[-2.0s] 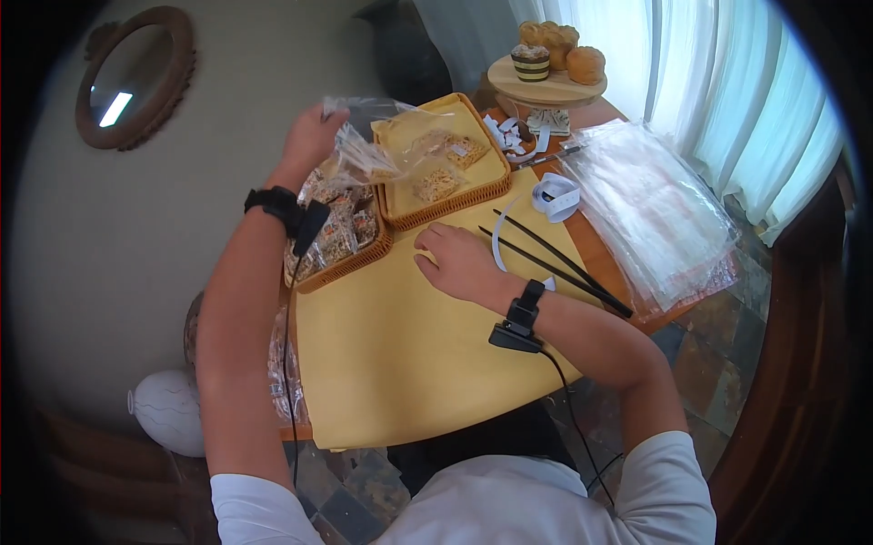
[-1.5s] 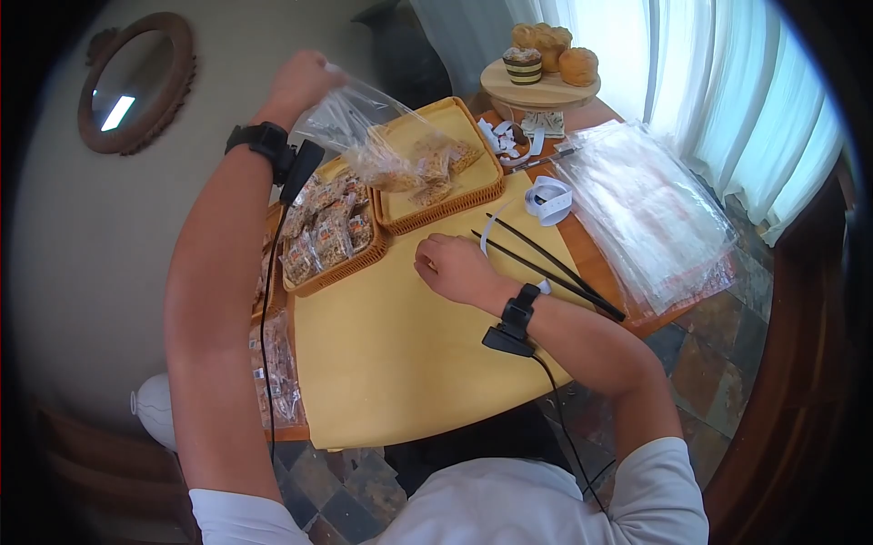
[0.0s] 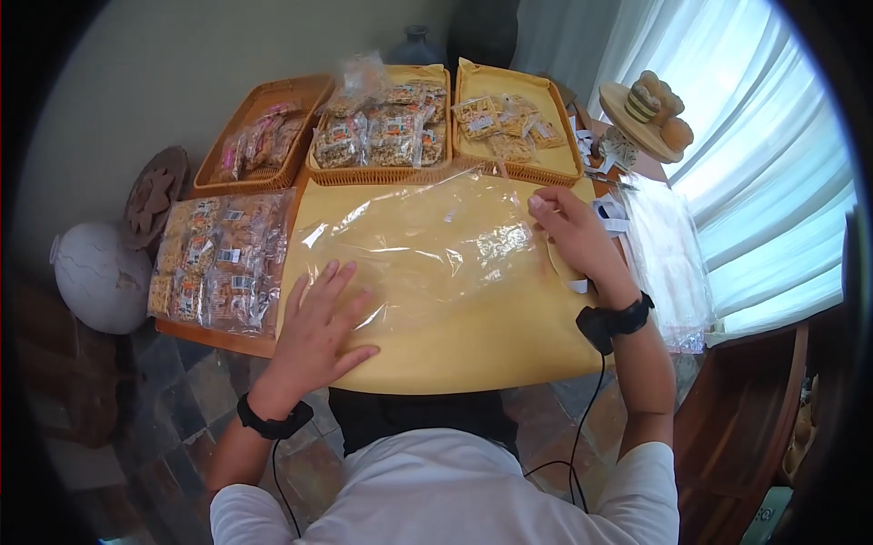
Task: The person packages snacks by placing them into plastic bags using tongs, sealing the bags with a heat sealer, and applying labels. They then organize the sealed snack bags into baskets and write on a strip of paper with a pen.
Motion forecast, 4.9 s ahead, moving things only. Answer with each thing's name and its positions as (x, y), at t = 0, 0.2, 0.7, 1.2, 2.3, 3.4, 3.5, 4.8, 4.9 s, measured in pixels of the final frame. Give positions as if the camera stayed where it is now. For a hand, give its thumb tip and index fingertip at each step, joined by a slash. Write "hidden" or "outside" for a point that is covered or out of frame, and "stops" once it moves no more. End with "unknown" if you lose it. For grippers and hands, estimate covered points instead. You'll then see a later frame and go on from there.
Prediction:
clear plastic bag: (423, 248) (421, 261) (403, 270) (398, 288) (423, 259) (409, 289) (410, 288) (396, 288) (397, 289)
small white sticker label: (449, 218) hidden hidden hidden (491, 258) (460, 277) (460, 277) (438, 259) (437, 259)
left hand: (363, 338)/(360, 284) (355, 337)/(367, 306) (314, 340)/(326, 305) (299, 252)/(305, 254) (321, 192)/(318, 198) (367, 339)/(360, 273) (387, 324)/(382, 254) (422, 278)/(443, 234) (422, 278)/(443, 234)
right hand: (530, 205)/(542, 196) (514, 208)/(513, 202) (508, 191)/(509, 190) (445, 372)/(439, 339) (460, 353)/(457, 335) (486, 180)/(498, 150) (487, 146)/(498, 118) (451, 265)/(445, 252) (450, 265)/(446, 252)

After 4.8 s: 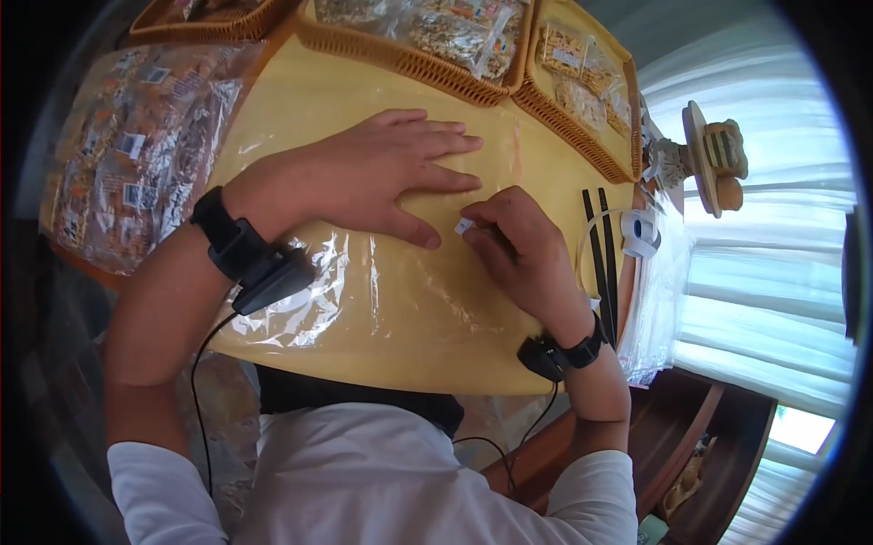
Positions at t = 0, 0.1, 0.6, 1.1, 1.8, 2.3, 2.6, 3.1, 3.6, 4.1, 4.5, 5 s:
clear plastic bag: (382, 245) (384, 248) (382, 251) (378, 248) (378, 247) (380, 248) (381, 243) (389, 224) (389, 224) (389, 224) (383, 240) (384, 238)
small white sticker label: (464, 226) (461, 225) (458, 227) (459, 228) (459, 232) (463, 235) (473, 246) hidden hidden hidden hidden hidden
left hand: (425, 240)/(475, 185) (425, 239)/(475, 186) (424, 239)/(471, 187) (426, 241)/(470, 188) (424, 242)/(469, 188) (425, 241)/(471, 189) (425, 242)/(473, 190) (428, 249)/(483, 191) (431, 249)/(485, 192) (432, 249)/(479, 191) (435, 283)/(490, 221) (438, 307)/(507, 256)
right hand: (473, 236)/(474, 216) (471, 235)/(474, 217) (474, 219)/(474, 215) (477, 226)/(477, 221) (478, 234)/(480, 228) (480, 240)/(482, 234) (491, 249)/(489, 241) (666, 192)/(670, 192) (643, 175)/(645, 173) (645, 175)/(649, 167) (665, 172)/(663, 168) (478, 168)/(497, 142)

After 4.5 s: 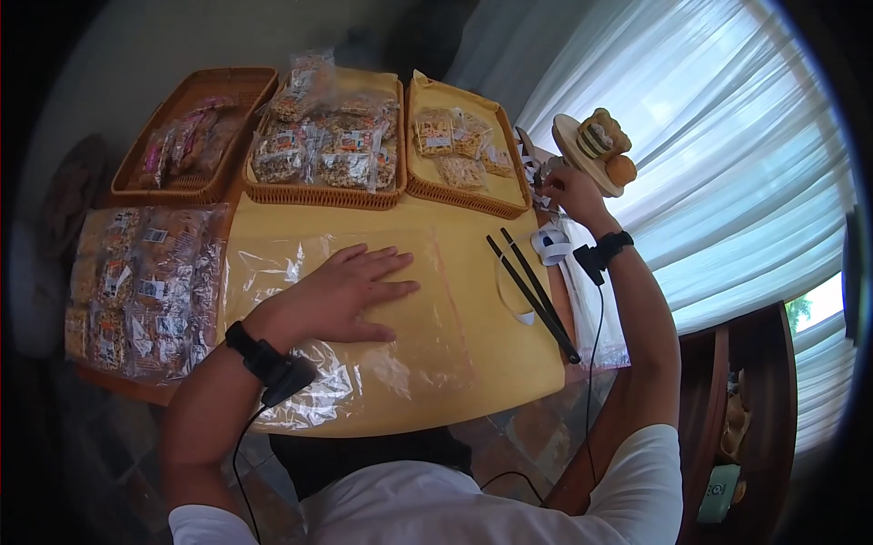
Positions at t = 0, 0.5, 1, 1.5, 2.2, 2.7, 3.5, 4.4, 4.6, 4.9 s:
clear plastic bag: (348, 324) (351, 325) (508, 294) (608, 285) (603, 291) stops
clear plastic bag with small label: (145, 292) (145, 292) (145, 292) (145, 292) (145, 292) (145, 292) (148, 293) (345, 313) (351, 310) (332, 303)
bunch of brown snack packets: (175, 293) (175, 293) (175, 293) (175, 293) (175, 293) (175, 293) (188, 301) (424, 301) (420, 299) (396, 288)
bunch of mixed-grain snack packets: (119, 259) (119, 259) (119, 259) (119, 259) (119, 259) (119, 259) hidden hidden (345, 294) (314, 271)
mixed-grain snack packet: (109, 338) (109, 338) (109, 338) (109, 338) (109, 338) (109, 338) hidden (360, 375) (364, 364) (338, 352)
pair of yellow snack packets: hidden hidden hidden hidden hidden hidden hidden (262, 288) (261, 317) (261, 347)
left hand: (390, 340)/(412, 287) (396, 354)/(429, 305) (375, 257)/(392, 217) (377, 272)/(389, 238) (372, 273)/(384, 244) (377, 288)/(383, 244) (170, 295)/(158, 299) (416, 287)/(390, 303) (382, 249)/(367, 260) (293, 252)/(291, 227)
right hand: (548, 188)/(546, 186) (395, 254)/(404, 230) (593, 289)/(590, 292) (654, 303)/(650, 309) (605, 259)/(626, 245) (581, 258)/(594, 239) (397, 295)/(393, 291) (427, 255)/(416, 262) (430, 256)/(426, 255) (424, 251)/(420, 263)

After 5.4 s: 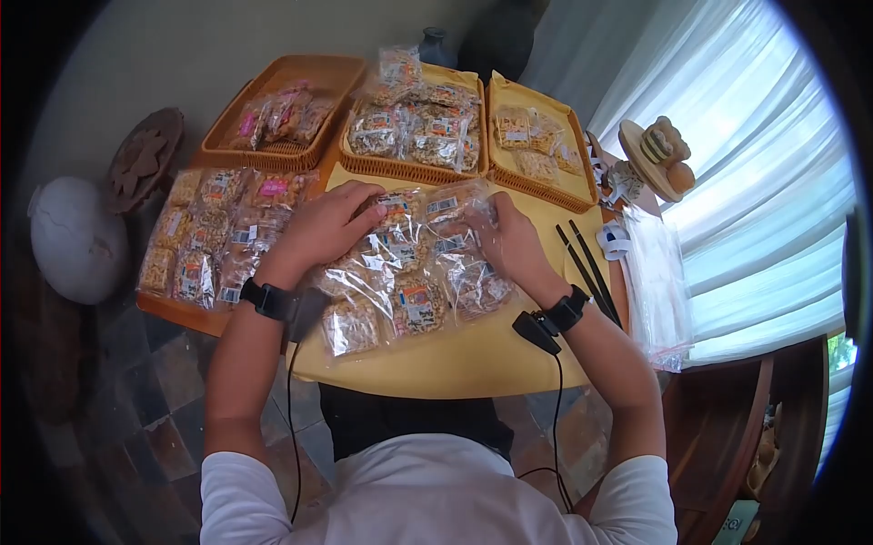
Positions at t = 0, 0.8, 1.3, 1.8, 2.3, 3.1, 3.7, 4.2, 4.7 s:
clear plastic bag with small label: (409, 270) (398, 271) (391, 273) (394, 274) (397, 275) (400, 274) (397, 280) (413, 273) (407, 269)
bunch of brown snack packets: (464, 248) (570, 165) (340, 60) (293, 121) (289, 117) (292, 123) stops
bunch of mixed-grain snack packets: (396, 232) (397, 234) (397, 234) (397, 234) (397, 234) (397, 234) (404, 239) (562, 187) (443, 48)
right hand: (469, 214)/(491, 219) (574, 121)/(572, 134) (334, 31)/(343, 51) (290, 131)/(303, 96) (297, 112)/(306, 87) (428, 215)/(421, 209) (399, 222)/(402, 237) (567, 177)/(550, 175) (449, 58)/(463, 48)

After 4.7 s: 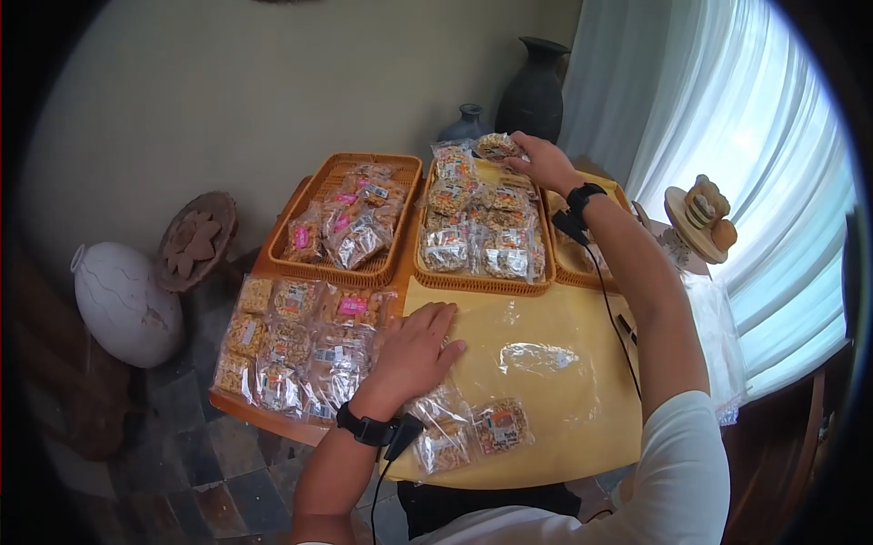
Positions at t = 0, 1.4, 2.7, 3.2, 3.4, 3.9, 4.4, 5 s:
clear plastic bag with small label: (491, 381) (494, 385) (502, 394) (501, 390) (496, 396) (508, 384) (550, 378) (602, 363)
bunch of mixed-grain snack packets: (496, 147) (488, 177) stops
mixed-grain snack packet: (499, 425) (499, 425) (518, 210) (489, 217) stops
pair of yellow snack packets: (441, 429) (441, 429) (441, 429) (441, 429) (441, 429) (441, 429) (535, 364) (546, 360)
left hand: (460, 346)/(451, 307) (449, 332)/(441, 317) (445, 329)/(434, 328) (424, 327)/(425, 319) (411, 335)/(404, 324) (440, 363)/(420, 372) (494, 325)/(486, 329) (562, 249)/(534, 256)
right hand: (506, 161)/(516, 146) (580, 280)/(584, 279) (534, 201)/(537, 213) (574, 361)/(570, 363) (538, 386)/(529, 382) (535, 371)/(517, 352) (536, 353)/(525, 325) (566, 323)/(537, 309)

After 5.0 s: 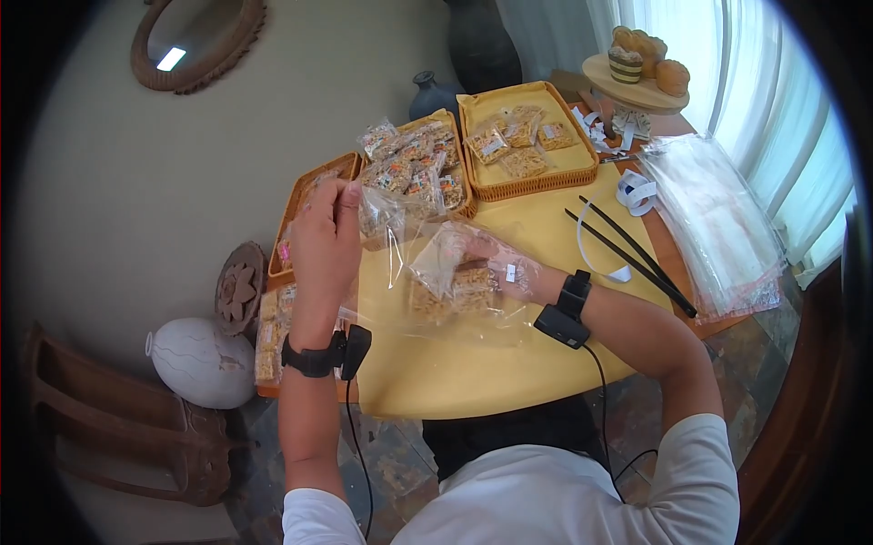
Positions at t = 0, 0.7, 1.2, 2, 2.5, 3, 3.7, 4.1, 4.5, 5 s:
clear plastic bag with small label: (436, 266) (448, 287) (415, 289) (418, 296) (399, 301) (425, 297) (410, 336) (441, 334) (434, 317) (449, 307)
pair of yellow snack packets: (447, 279) (438, 296) (548, 163) (546, 145) stops
yellow snack packet: hidden hidden (445, 305) (453, 302) (440, 303) (508, 197) (501, 154) stops
left hand: (355, 187)/(351, 201) (378, 202)/(384, 219) (316, 283)/(327, 295) (357, 317)/(339, 305) (356, 317)/(338, 306) (362, 323)/(343, 308) (363, 324)/(317, 286) (422, 356)/(399, 307) (430, 324)/(398, 279) (424, 305)/(413, 264)
right hand: (458, 239)/(447, 235) (447, 306)/(438, 265) (529, 156)/(520, 137) (483, 247)/(478, 239) (449, 299)/(441, 274) (509, 231)/(511, 194) (424, 248)/(422, 196) (492, 331)/(475, 274) (453, 347)/(446, 277) (528, 229)/(533, 194)

